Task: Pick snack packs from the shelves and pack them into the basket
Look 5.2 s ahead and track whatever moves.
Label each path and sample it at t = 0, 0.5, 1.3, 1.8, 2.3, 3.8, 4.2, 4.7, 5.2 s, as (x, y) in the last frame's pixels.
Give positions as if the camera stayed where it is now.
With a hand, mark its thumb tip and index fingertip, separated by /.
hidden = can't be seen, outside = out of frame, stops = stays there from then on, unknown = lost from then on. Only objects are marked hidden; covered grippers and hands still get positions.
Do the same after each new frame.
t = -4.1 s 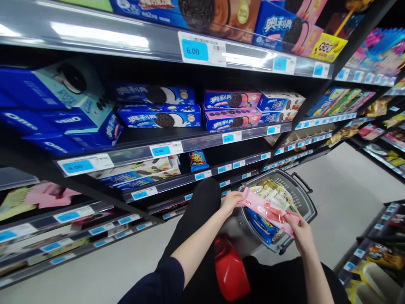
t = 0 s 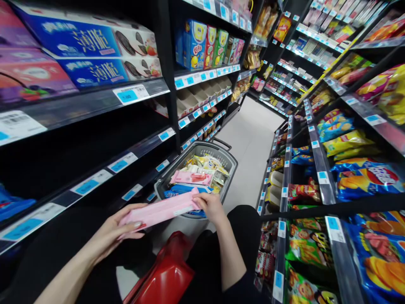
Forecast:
pink wafer snack pack: (161, 210) (166, 218) (163, 219) (167, 218) (176, 226) (175, 208) (169, 206) (171, 209) (170, 210)
left hand: (147, 220)/(148, 205) (146, 227)/(148, 216) (138, 218)/(141, 219) (139, 223)/(140, 222) (141, 230)/(140, 232) (131, 217)/(125, 234) (109, 216)/(136, 217) (126, 220)/(130, 214) (130, 220)/(130, 207)
right hand: (195, 198)/(192, 198) (194, 202)/(194, 207) (188, 206)/(187, 211) (192, 201)/(195, 207) (199, 205)/(201, 210) (202, 200)/(205, 207) (203, 202)/(199, 205) (199, 205)/(201, 200) (200, 201)/(198, 200)

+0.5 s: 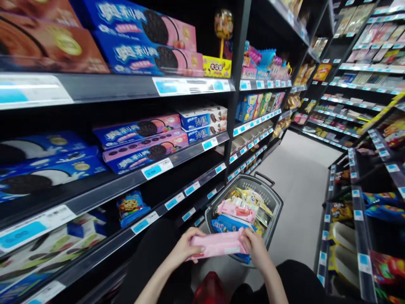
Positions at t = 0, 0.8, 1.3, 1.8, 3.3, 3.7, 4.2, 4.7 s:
pink wafer snack pack: (219, 245) (218, 245) (220, 245) (227, 256) (226, 237) (223, 233) (224, 237) (223, 238)
left hand: (206, 248)/(206, 238) (202, 237)/(202, 239) (202, 242)/(202, 242) (203, 250)/(201, 252) (196, 234)/(190, 249) (187, 228)/(198, 236) (194, 236)/(196, 232) (196, 237)/(195, 225)
right hand: (243, 235)/(242, 242) (238, 238)/(236, 244) (242, 234)/(243, 242) (249, 241)/(250, 247) (251, 236)/(253, 245) (253, 238)/(247, 241) (247, 240)/(249, 235) (249, 236)/(246, 234)

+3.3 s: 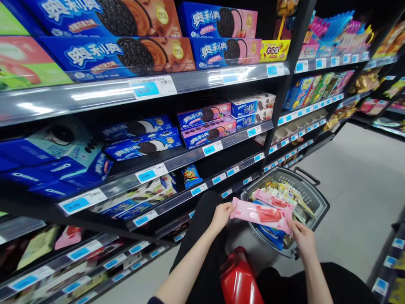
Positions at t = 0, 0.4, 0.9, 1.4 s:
left hand: (236, 205)/(230, 215) (229, 198)/(236, 207) (235, 205)/(235, 203) (235, 207)/(234, 198)
right hand: (287, 220)/(287, 229) (289, 222)/(281, 224) (282, 223)/(283, 220) (285, 220)/(281, 218)

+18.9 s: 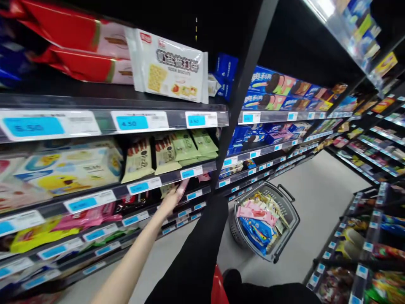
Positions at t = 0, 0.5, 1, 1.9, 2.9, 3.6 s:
pink wafer snack pack: (182, 187) (247, 245) (251, 233) (250, 238) (250, 234) (254, 235)
left hand: (183, 196)/(182, 189) (233, 233)/(244, 239) (241, 225)/(237, 207) (239, 231)/(239, 227) (240, 230)/(237, 227) (243, 229)/(236, 229)

